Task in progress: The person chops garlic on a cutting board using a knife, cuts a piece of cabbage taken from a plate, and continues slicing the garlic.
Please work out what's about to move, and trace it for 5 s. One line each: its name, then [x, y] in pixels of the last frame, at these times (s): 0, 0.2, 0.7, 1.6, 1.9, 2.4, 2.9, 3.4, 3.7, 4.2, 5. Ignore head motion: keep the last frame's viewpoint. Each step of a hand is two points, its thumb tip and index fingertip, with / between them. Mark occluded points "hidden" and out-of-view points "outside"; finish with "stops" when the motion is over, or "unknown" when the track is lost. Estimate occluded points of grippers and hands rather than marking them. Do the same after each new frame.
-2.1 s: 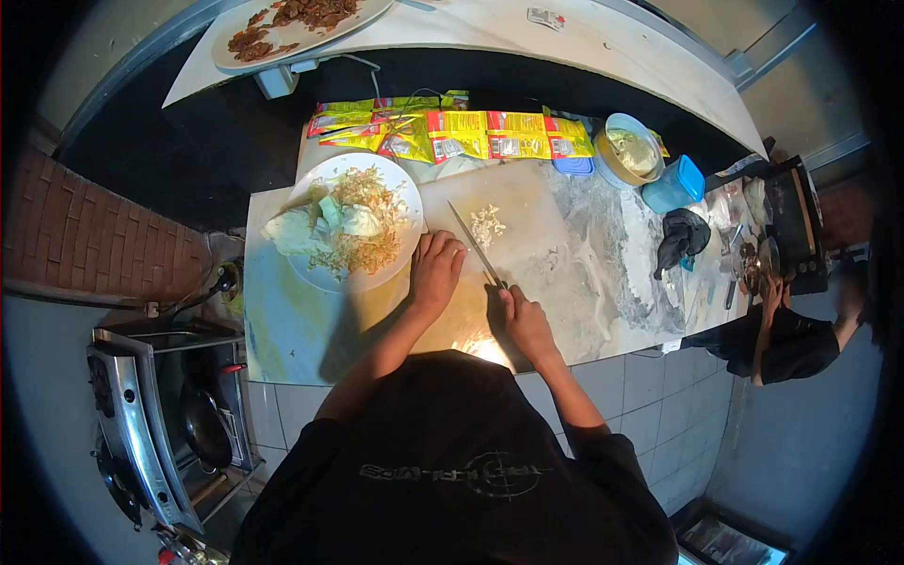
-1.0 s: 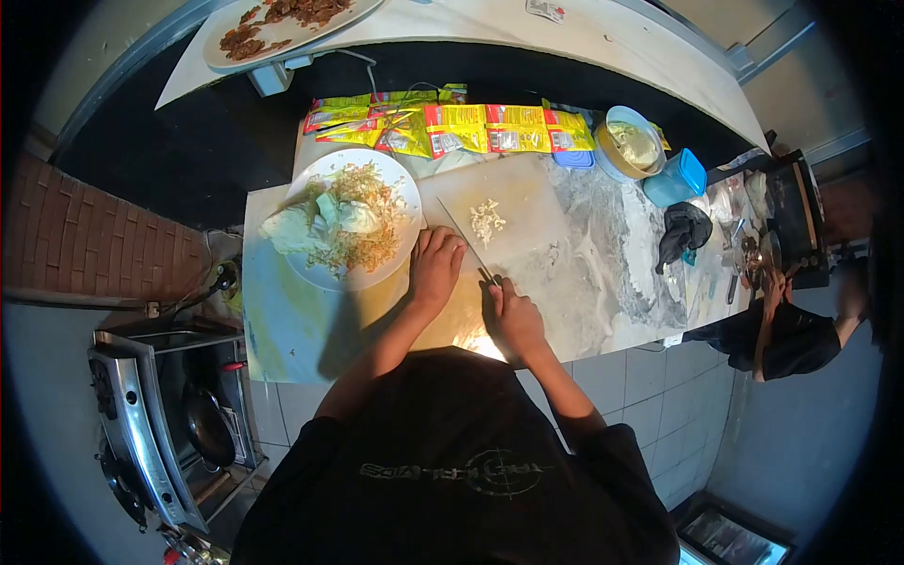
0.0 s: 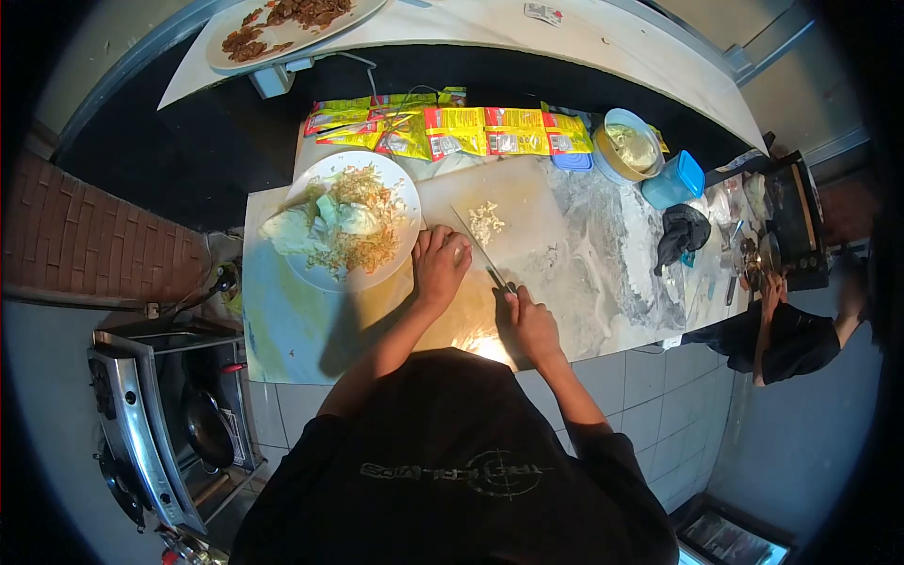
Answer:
kitchen knife: [483, 254] [483, 252] [474, 250] [481, 253] [479, 254] [483, 250] [475, 254] [475, 254] [471, 258] stops
left hand: [468, 248]/[464, 243] [466, 247]/[463, 243] [466, 247]/[464, 243] [465, 246]/[463, 242] [466, 247]/[463, 242] [465, 246]/[462, 243] [464, 256]/[461, 235] [448, 258]/[453, 247] stops
right hand: [508, 293]/[519, 294] [509, 292]/[516, 298] [500, 289]/[509, 287] [505, 291]/[507, 299] [502, 293]/[504, 298] [507, 291]/[517, 289] [503, 291]/[507, 299] [501, 297]/[505, 303] [496, 300]/[501, 305] [490, 290]/[501, 290] [489, 297]/[496, 293]

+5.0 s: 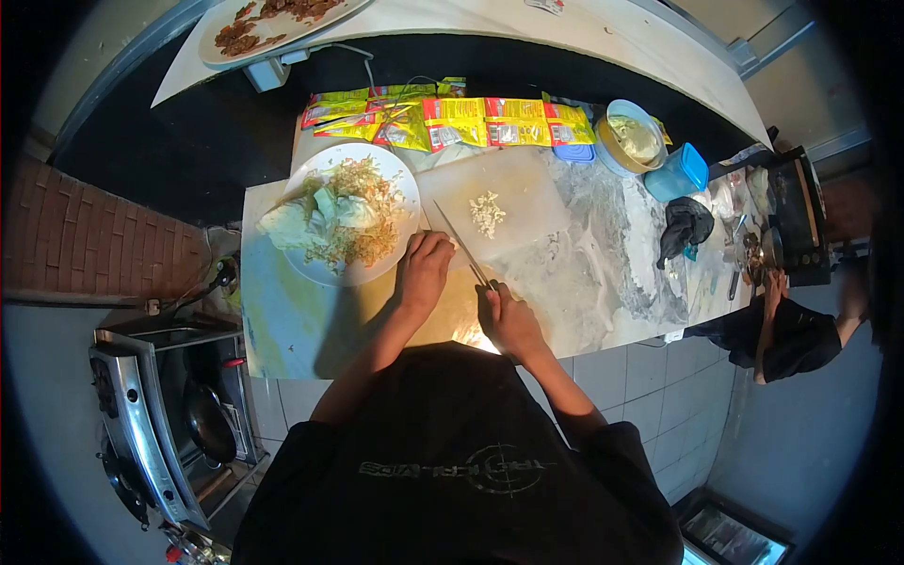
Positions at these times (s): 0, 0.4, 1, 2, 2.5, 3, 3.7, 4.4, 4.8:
kitchen knife: [465, 249] [469, 244] [467, 247] [469, 247] [474, 241] stops
right hand: [490, 290]/[497, 286] [498, 283]/[512, 281] [495, 287]/[503, 288] [496, 288]/[504, 287] [500, 282]/[512, 281] stops

